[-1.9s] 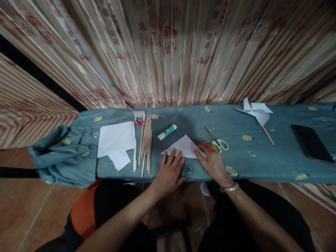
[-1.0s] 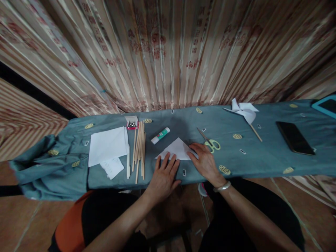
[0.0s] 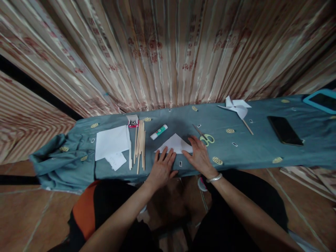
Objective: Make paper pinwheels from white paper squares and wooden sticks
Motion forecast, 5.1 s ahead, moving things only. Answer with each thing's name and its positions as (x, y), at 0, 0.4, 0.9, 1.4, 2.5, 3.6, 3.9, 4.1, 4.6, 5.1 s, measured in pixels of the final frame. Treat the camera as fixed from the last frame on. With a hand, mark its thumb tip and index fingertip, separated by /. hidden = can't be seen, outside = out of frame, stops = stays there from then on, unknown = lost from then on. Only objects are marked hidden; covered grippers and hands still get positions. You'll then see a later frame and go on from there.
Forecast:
white paper square: (175, 144) (176, 145) (176, 145) (175, 145) (186, 137) (172, 148) (177, 148) (181, 148) (180, 153) (180, 156)
left hand: (177, 171)/(176, 154) (176, 170)/(176, 154) (163, 173)/(165, 156) (160, 174)/(161, 157) (167, 171)/(168, 154) (176, 158)/(163, 143) (170, 156)/(158, 140) (168, 160)/(176, 152) (172, 165)/(177, 162) (171, 170)/(177, 167)
right hand: (184, 149)/(188, 138) (197, 152)/(192, 145) (191, 161)/(180, 154) (190, 149)/(189, 142) (194, 142)/(195, 140) (180, 161)/(178, 150) (188, 153)/(187, 139) (193, 152)/(189, 139) (198, 154)/(190, 153) (196, 161)/(187, 155)

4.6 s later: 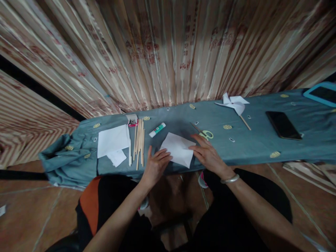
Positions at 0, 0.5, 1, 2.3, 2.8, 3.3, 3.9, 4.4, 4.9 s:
right hand: (194, 150)/(187, 149) (192, 156)/(184, 151) (190, 158)/(187, 157) (191, 153)/(187, 150) (191, 152)/(186, 151) (183, 154)/(186, 149) (183, 155)/(186, 148) (202, 154)/(200, 149) (181, 153)/(187, 144)

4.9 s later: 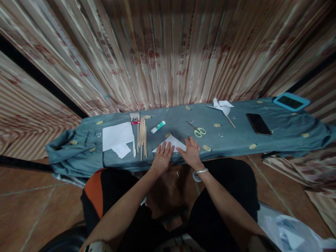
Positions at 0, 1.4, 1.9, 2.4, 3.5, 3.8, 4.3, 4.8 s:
white paper square: (171, 143) (171, 146) (171, 144) (165, 148) (171, 132) (171, 129) (163, 127) (153, 120)
green-handled scissors: (197, 130) (197, 130) (197, 130) (197, 130) (197, 130) (197, 130) (196, 129) (188, 131)
left hand: (171, 162)/(173, 147) (155, 172)/(158, 157) (156, 163)/(154, 149) (155, 151)/(161, 157) (164, 134)/(163, 135) (164, 131)/(162, 132) (156, 129)/(154, 129) (146, 123)/(145, 123)
right hand: (179, 146)/(185, 139) (182, 147)/(182, 142) (185, 144)/(184, 143) (182, 147)/(181, 147) (179, 130)/(180, 126) (174, 132)/(177, 127) (197, 130)/(197, 129) (188, 131)/(190, 130)

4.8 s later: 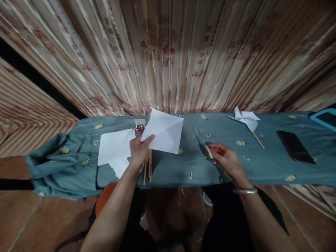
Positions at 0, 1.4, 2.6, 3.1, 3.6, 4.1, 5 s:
white paper square: (163, 132) (164, 131) (164, 131) (163, 131) (167, 134) (166, 135) (169, 136)
green-handled scissors: (206, 148) (185, 165) (183, 164) stops
left hand: (155, 136)/(153, 134) (155, 136)/(153, 134) (155, 136)/(153, 134) (155, 136)/(153, 135) (158, 138)/(156, 136) (158, 138)/(156, 136) (161, 140)/(159, 140)
right hand: (208, 150)/(208, 147) (186, 171)/(179, 166) (184, 171)/(179, 165) stops

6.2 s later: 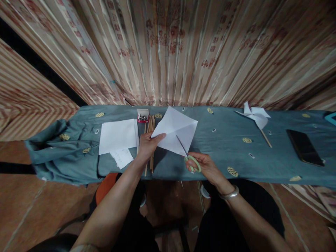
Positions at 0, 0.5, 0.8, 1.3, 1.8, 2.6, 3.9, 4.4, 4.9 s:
white paper square: (175, 131) (176, 132) (176, 132) (175, 130) (171, 132) (184, 157) (169, 125) (155, 115) (162, 119)
green-handled scissors: (189, 157) (189, 157) (189, 157) (188, 157) (218, 150) (209, 143) (196, 138) (172, 161) (175, 158)
left hand: (167, 135)/(164, 133) (168, 135)/(165, 133) (168, 135)/(165, 132) (166, 134)/(163, 132) (163, 136)/(160, 134) (176, 147)/(173, 147) (172, 137)/(168, 132) (162, 127)/(158, 124) (167, 131)/(164, 128)
right hand: (187, 163)/(186, 162) (186, 163)/(188, 165) (185, 164)/(188, 165) (187, 163)/(183, 162) (221, 155)/(208, 149) (200, 150)/(202, 141) (187, 140)/(188, 137) (168, 165)/(166, 163) (169, 161)/(167, 160)

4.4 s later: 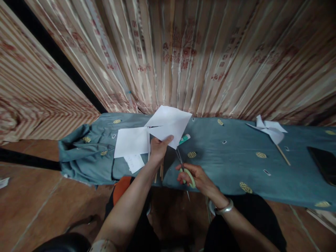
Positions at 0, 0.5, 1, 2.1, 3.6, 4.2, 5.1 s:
white paper square: (169, 125) (175, 128) (175, 128) (175, 128) (175, 129) (176, 131) (178, 132)
left hand: (174, 136)/(170, 133) (178, 140)/(175, 137) (179, 140)/(175, 136) (179, 140)/(176, 137) (177, 141)/(174, 138) (177, 142)/(175, 140) (179, 144)/(176, 142)
right hand: (179, 173)/(177, 171) (180, 169)/(177, 168) (180, 168)/(177, 168) (179, 168)/(178, 167) (178, 170)/(179, 167) stops

